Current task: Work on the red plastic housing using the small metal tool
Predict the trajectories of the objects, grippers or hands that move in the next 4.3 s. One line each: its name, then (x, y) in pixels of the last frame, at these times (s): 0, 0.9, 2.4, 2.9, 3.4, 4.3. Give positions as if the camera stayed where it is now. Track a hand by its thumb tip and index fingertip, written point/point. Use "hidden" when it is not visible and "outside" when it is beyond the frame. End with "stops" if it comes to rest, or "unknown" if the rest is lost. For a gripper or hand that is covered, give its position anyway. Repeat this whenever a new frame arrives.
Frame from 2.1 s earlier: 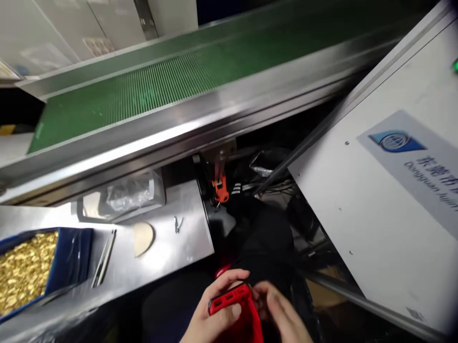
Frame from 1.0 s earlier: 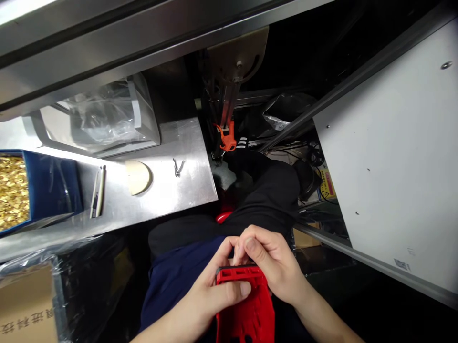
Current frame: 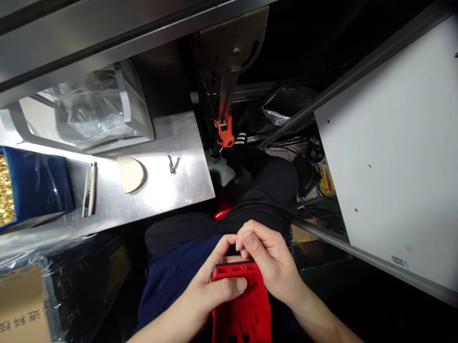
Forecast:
red plastic housing with black trim: (242, 306) (241, 304) (240, 303) (243, 308) (253, 319) (253, 319)
left hand: (251, 283)/(246, 251) (248, 278)/(243, 241) (244, 272)/(243, 240) (251, 277)/(248, 247) outside/(264, 331) outside/(249, 342)
right hand: (242, 235)/(241, 256) (245, 229)/(238, 248) (249, 225)/(240, 243) (251, 225)/(250, 220) (235, 274)/(232, 284) (239, 279)/(242, 292)

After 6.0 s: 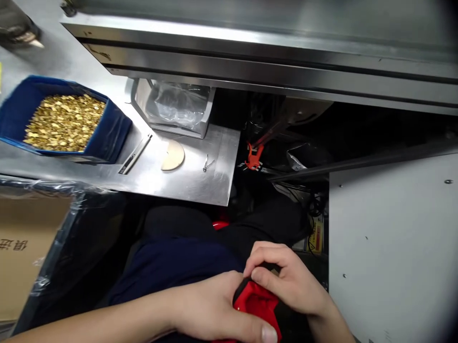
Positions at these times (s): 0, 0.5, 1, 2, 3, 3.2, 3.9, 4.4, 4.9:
red plastic housing with black trim: (256, 308) (255, 313) (249, 313) (246, 313) (241, 317) (241, 318) (245, 326) (241, 323) (238, 312)
left hand: outside/(252, 331) outside/(254, 333) (276, 328)/(253, 323) (271, 336)/(259, 328) (262, 307)/(256, 310) (262, 308)/(254, 313) (273, 316)/(259, 323) (266, 316)/(268, 323) (261, 298)/(262, 305)
right hand: (249, 273)/(245, 279) (248, 278)/(245, 285) (250, 269)/(249, 276) (245, 273)/(248, 276) (245, 269)/(243, 276) (249, 267)/(247, 278) (251, 275)/(249, 284) (255, 259)/(261, 270) (251, 281)/(230, 272)

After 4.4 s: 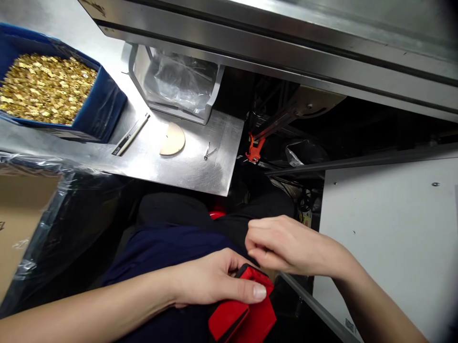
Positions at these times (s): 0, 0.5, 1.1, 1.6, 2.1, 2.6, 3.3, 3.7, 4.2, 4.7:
red plastic housing with black trim: (244, 307) (242, 296) (237, 282) (217, 245) (216, 247) (208, 239) (181, 262) (194, 268) (210, 269) (218, 272)
small metal nail clipper: (208, 152) (208, 152) (208, 152) (208, 152) (208, 152) (208, 152) (207, 155) (228, 203) (211, 244) (215, 247)
left hand: (271, 300)/(269, 306) (266, 284)/(263, 290) (251, 243)/(261, 249) (208, 190)/(242, 209) (206, 189)/(242, 208) (198, 183)/(232, 202) (171, 251)/(205, 216) (196, 267)/(212, 219) (225, 279)/(226, 223) (234, 285)/(231, 224)
right hand: (257, 247)/(262, 257) (254, 268)/(234, 259) (268, 230)/(261, 231) (219, 309)/(228, 257) (228, 282)/(217, 273) (244, 250)/(237, 231) (210, 162)/(208, 158) (227, 208)/(224, 202) (218, 255)/(214, 243) (226, 254)/(218, 250)

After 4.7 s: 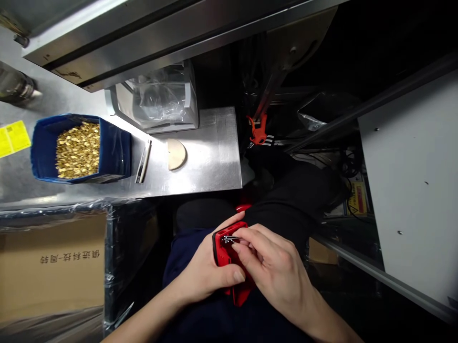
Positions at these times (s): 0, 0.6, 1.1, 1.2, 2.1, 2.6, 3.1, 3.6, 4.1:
red plastic housing with black trim: (235, 264) (236, 273) (229, 273) (229, 272) (220, 243) (236, 241) (246, 230) (250, 232) (250, 234)
small metal nail clipper: (230, 240) (231, 238) (229, 238) (229, 238) (210, 166) stops
left hand: (246, 276)/(245, 214) (234, 267)/(251, 222) (232, 267)/(260, 229) (231, 267)/(260, 231) (227, 231)/(225, 205) (229, 204)/(244, 210) (252, 233)/(253, 207) (247, 219)/(257, 214) (246, 217)/(256, 215)
right hand: (241, 245)/(231, 242) (249, 247)/(232, 239) (247, 250)/(227, 239) (246, 251)/(227, 240) (245, 209)/(241, 210) (239, 266)/(241, 267) (248, 247)/(244, 253) (259, 227)/(264, 248) (248, 248)/(248, 252)

